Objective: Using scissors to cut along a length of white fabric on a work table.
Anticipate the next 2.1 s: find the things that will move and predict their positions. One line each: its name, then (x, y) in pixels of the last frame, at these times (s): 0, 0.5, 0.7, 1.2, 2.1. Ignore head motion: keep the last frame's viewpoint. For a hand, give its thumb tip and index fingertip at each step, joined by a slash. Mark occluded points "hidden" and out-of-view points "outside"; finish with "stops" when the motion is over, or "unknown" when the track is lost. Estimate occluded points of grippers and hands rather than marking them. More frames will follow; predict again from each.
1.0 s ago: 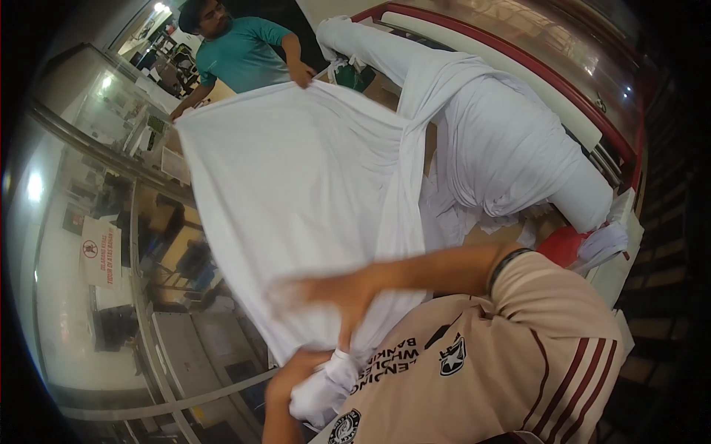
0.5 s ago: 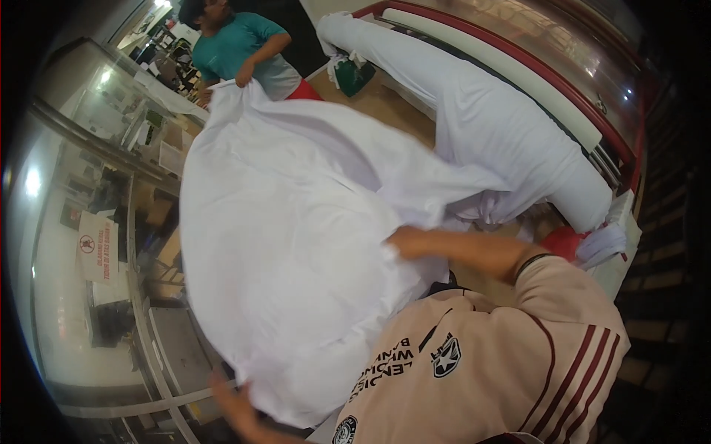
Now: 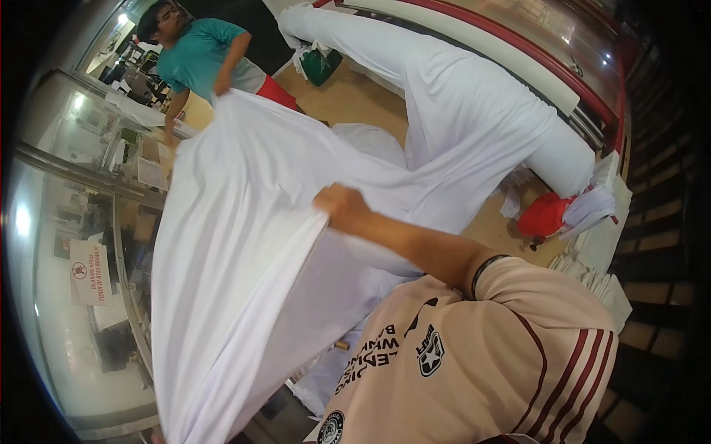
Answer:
long white fabric: (283, 222) (333, 191) (315, 184) (301, 176) (286, 184)
left hand: (181, 430)/(160, 425) (295, 343)/(245, 315) (241, 358)/(222, 340) (272, 361)/(226, 339) (303, 342)/(271, 328)
right hand: (327, 211)/(327, 208) (329, 290)/(305, 284) (331, 241)/(317, 231) (370, 210)/(359, 191) (411, 198)/(404, 194)

